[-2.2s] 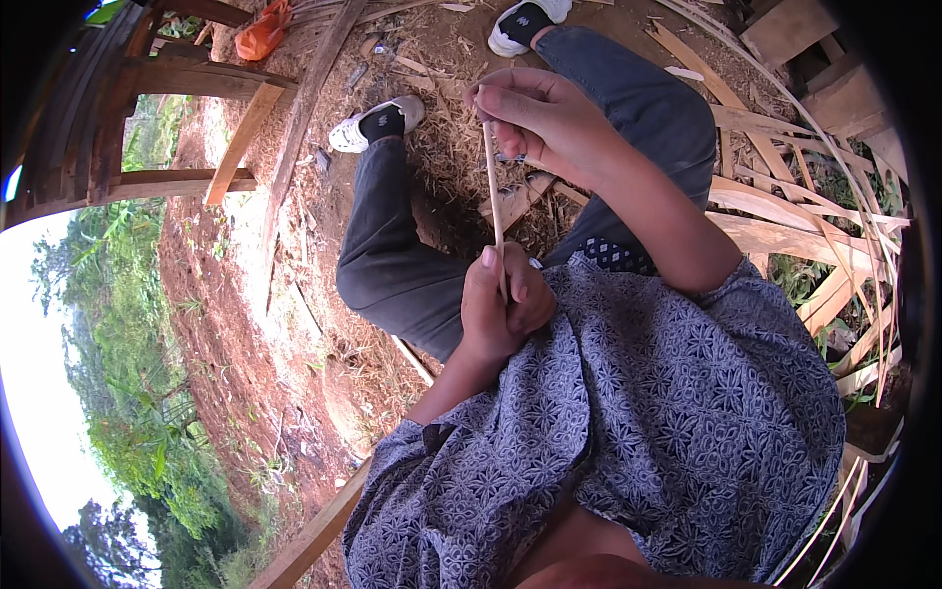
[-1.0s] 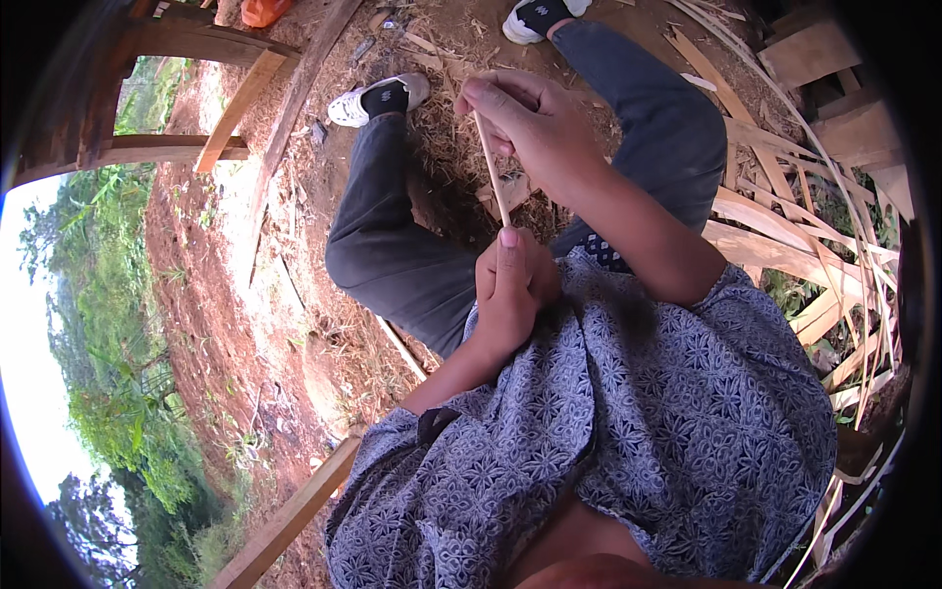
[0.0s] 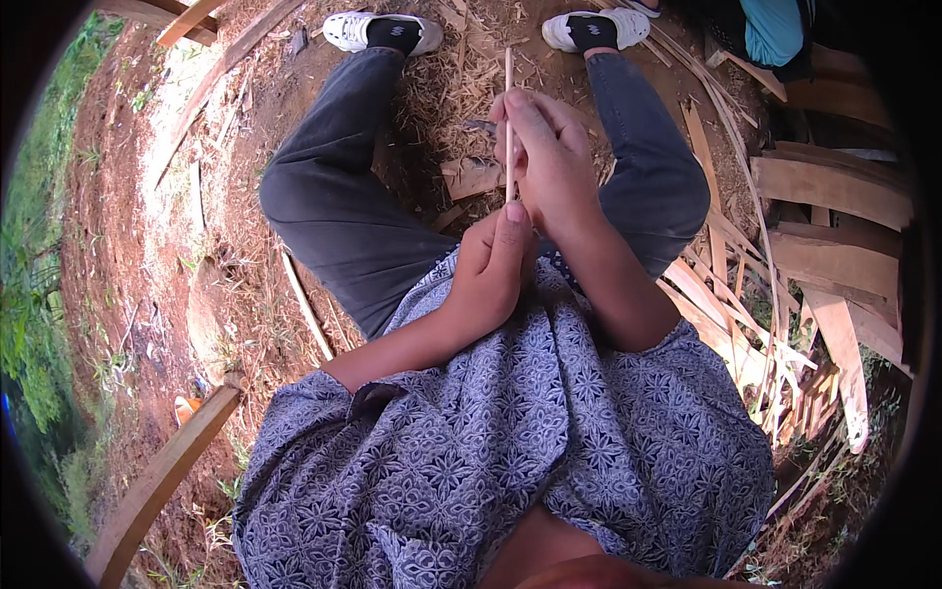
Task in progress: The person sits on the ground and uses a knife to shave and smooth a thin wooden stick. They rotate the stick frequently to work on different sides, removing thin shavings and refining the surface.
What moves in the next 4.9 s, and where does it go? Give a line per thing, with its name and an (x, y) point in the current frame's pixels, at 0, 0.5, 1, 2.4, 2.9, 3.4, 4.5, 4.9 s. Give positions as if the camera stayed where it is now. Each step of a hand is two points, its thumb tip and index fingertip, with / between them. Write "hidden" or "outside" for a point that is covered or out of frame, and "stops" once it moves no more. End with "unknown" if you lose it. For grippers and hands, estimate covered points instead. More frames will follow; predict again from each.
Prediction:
thin wooden stick: (509, 135) (489, 113) (514, 140) (474, 44) (495, 52) (529, 79) (581, 128) (631, 103)
left hand: (506, 204)/(517, 255) (499, 187)/(510, 240) (510, 192)/(523, 240) (483, 113)/(492, 167) (493, 129)/(500, 180) (508, 140)/(512, 194) (553, 204)/(545, 258) (578, 207)/(557, 256)
right hand: (517, 97)/(492, 120) (502, 103)/(482, 125) (512, 78)/(491, 101) (484, 58)/(471, 78) (506, 40)/(491, 59) (527, 31)/(509, 49) (589, 64)/(550, 75) (634, 129)/(582, 118)

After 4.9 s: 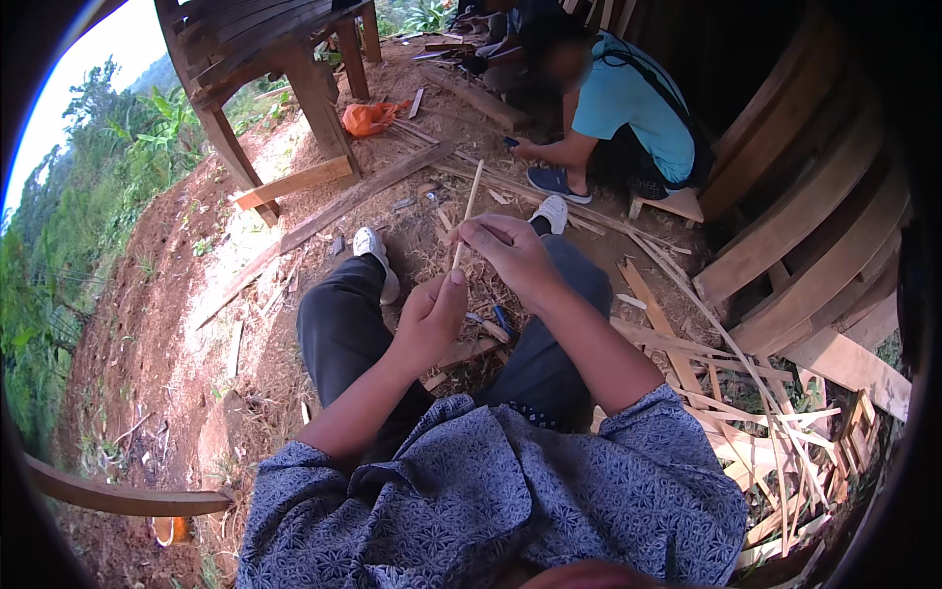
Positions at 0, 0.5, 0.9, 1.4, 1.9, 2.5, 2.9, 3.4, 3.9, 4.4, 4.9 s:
thin wooden stick: (467, 221) (469, 141) (462, 138) (473, 156) (469, 148) (462, 150) (464, 149) (469, 151) (466, 152) stops
left hand: (456, 273)/(458, 309) (435, 187)/(443, 200) (441, 170)/(446, 186) (454, 181)/(456, 203) (447, 174)/(440, 192) (440, 175)/(434, 196) (440, 175)/(433, 194) (441, 180)/(431, 198) (442, 175)/(433, 195) (441, 173)/(434, 193) (438, 179)/(429, 201)
right hand: (466, 229)/(454, 237) (462, 153)/(455, 161) (457, 141)/(449, 154) (484, 125)/(477, 139) (492, 112)/(480, 128) (490, 111)/(473, 133) (511, 105)/(484, 118) (513, 105)/(489, 123) (487, 121)/(478, 140) (478, 119)/(466, 130) (481, 120)/(466, 133)

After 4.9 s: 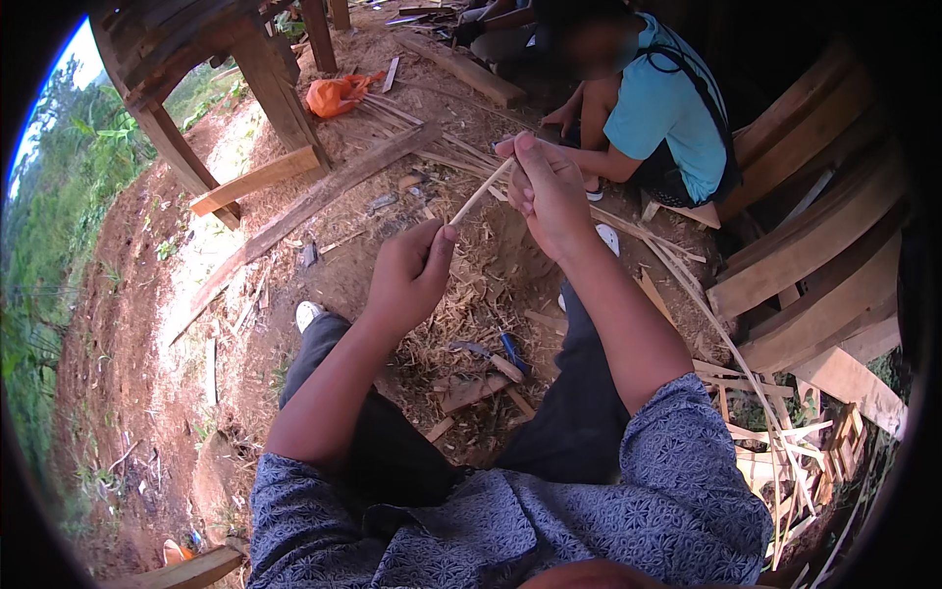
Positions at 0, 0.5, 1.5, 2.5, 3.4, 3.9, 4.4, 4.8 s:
thin wooden stick: (484, 188) (479, 193) (488, 201) (480, 282) (460, 281) (469, 266) stops
small dark reddish piece of sandpaper: (521, 171) (512, 175) (523, 169) (515, 240) hidden hidden hidden hidden
left hand: (452, 231)/(438, 260) (450, 231)/(434, 260) (456, 240)/(440, 267) (451, 326)/(449, 365) (444, 322)/(450, 361) (452, 326)/(454, 353) (448, 324)/(449, 355) (448, 326)/(449, 362)
right hand: (521, 141)/(493, 157) (498, 158)/(475, 176) (525, 140)/(498, 156) (503, 217)/(492, 237) (451, 295)/(458, 317) (462, 265)/(454, 287) (456, 274)/(450, 291) (466, 251)/(463, 274)

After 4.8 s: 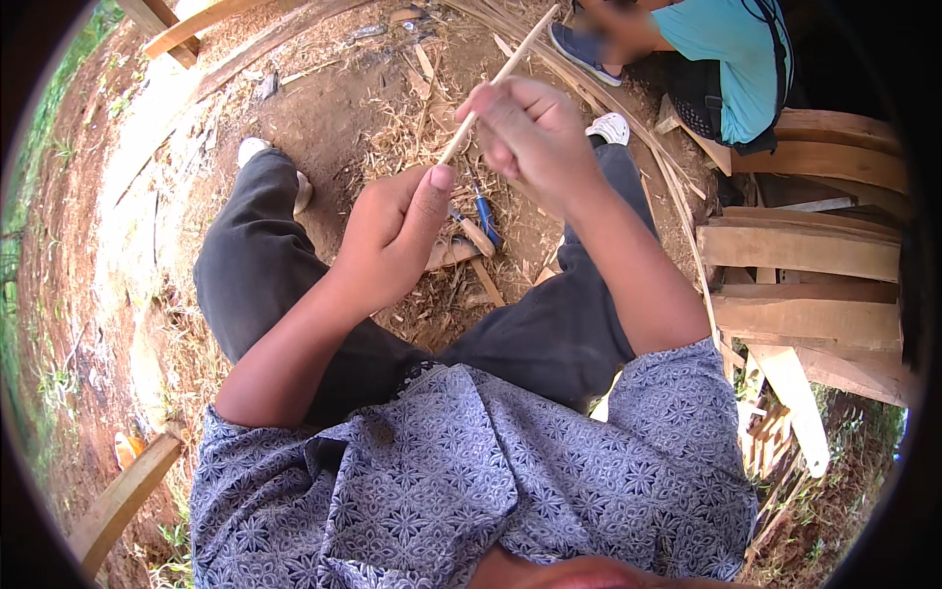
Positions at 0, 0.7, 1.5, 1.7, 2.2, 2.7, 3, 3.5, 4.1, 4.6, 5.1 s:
thin wooden stick: (495, 88) (512, 101) (491, 79) (493, 71) (502, 80) (495, 96) (492, 65) (488, 72) (502, 94) (491, 93) (471, 61)
left hand: (446, 172)/(434, 225) (458, 179)/(443, 225) (427, 141)/(419, 216) (431, 150)/(422, 220) (445, 156)/(448, 205) (465, 160)/(451, 198) (451, 141)/(445, 200) (440, 153)/(434, 205) (451, 160)/(435, 199) (442, 156)/(431, 199) (422, 137)/(417, 191)
right hand: (497, 76)/(478, 107) (582, 8)/(549, 26) (517, 33)/(489, 60) (525, 28)/(491, 53) (544, 17)/(515, 38) (554, 14)/(526, 37) (504, 45)/(483, 72) (607, 21)/(566, 28) (579, 23)/(550, 33) (535, 38)/(514, 60) (454, 81)/(440, 114)

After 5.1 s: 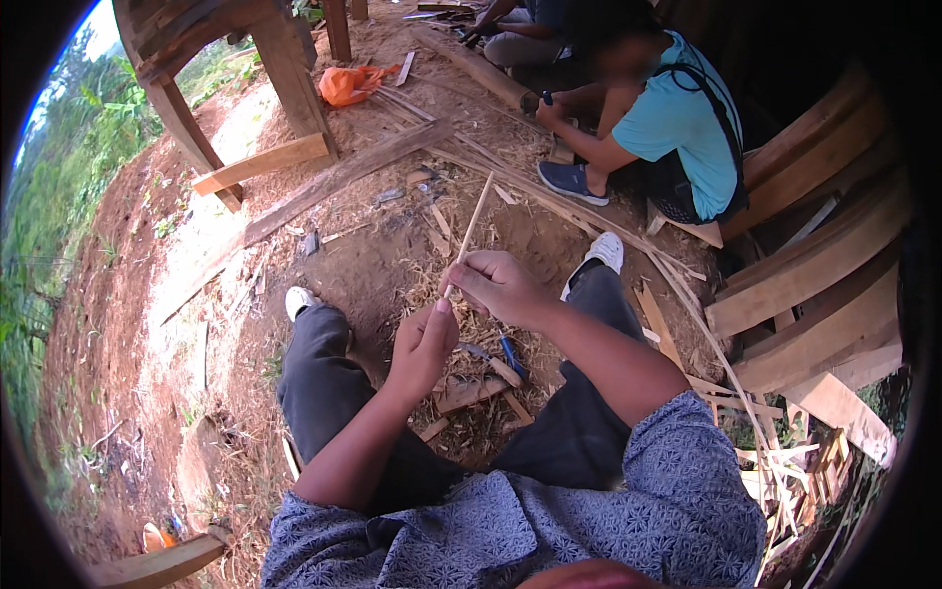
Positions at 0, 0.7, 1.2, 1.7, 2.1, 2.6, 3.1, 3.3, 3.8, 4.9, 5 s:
thin wooden stick: (468, 239) (474, 251) (488, 262) (475, 244) (505, 270) (447, 270) (391, 257) (406, 230) (481, 258) stops
small dark reddish piece of sandpaper: hidden hidden hidden hidden (548, 221) (535, 227) (474, 275) (495, 241) (527, 203) (495, 234) (493, 238)
left hand: (443, 301)/(445, 340) (453, 311)/(447, 345) (463, 316)/(458, 347) (459, 308)/(456, 338) (471, 326)/(455, 351) (407, 285)/(392, 268) (439, 285)/(453, 279) (425, 300)/(436, 306) (443, 320)/(445, 331) (449, 309)/(450, 334) (450, 305)/(449, 329)
right hand: (458, 257)/(453, 281) (473, 238)/(472, 259) (497, 212)/(489, 232) (467, 258)/(465, 273) (549, 183)/(530, 194) (514, 230)/(509, 224) (454, 273)/(455, 268) (494, 227)/(484, 236) (538, 188)/(511, 200) (489, 236)/(479, 243) (487, 237)/(480, 244)

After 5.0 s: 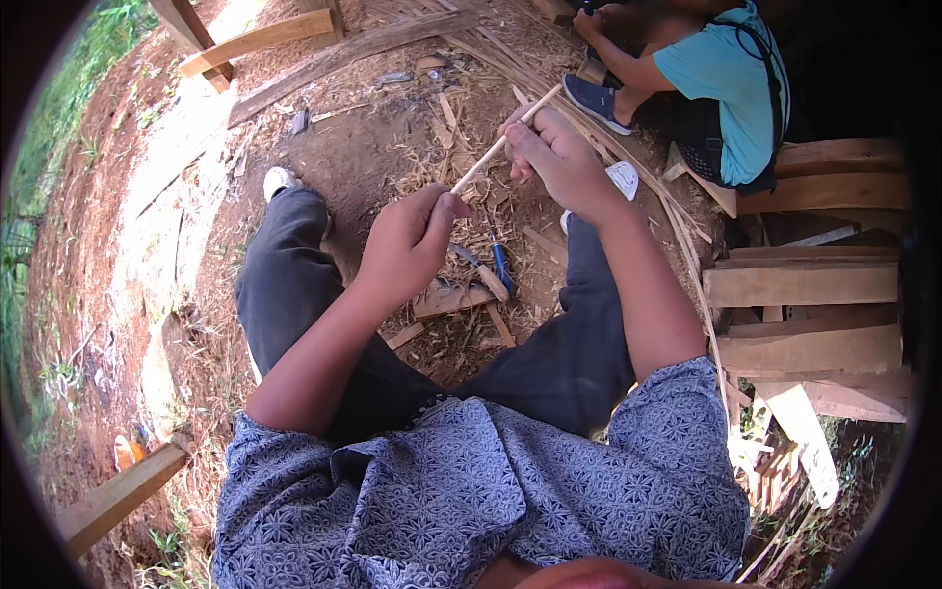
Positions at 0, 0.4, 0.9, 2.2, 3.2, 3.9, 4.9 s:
thin wooden stick: (503, 141) (498, 143) (492, 141) (498, 122) (498, 130) (478, 124) (507, 153)
small dark reddish piece of sandpaper: (520, 130) (512, 128) (495, 150) (494, 149) (502, 126) (481, 131) hidden
left hand: (455, 196)/(448, 224) (445, 195)/(442, 230) (448, 200)/(443, 231) (457, 195)/(453, 229) (470, 188)/(474, 225) (458, 183)/(463, 222) (495, 195)/(494, 221)
right hand: (513, 126)/(501, 133) (497, 132)/(478, 147) (477, 145)/(477, 160) (492, 143)/(494, 157) (521, 105)/(496, 128) (495, 109)/(476, 135) (519, 99)/(526, 121)

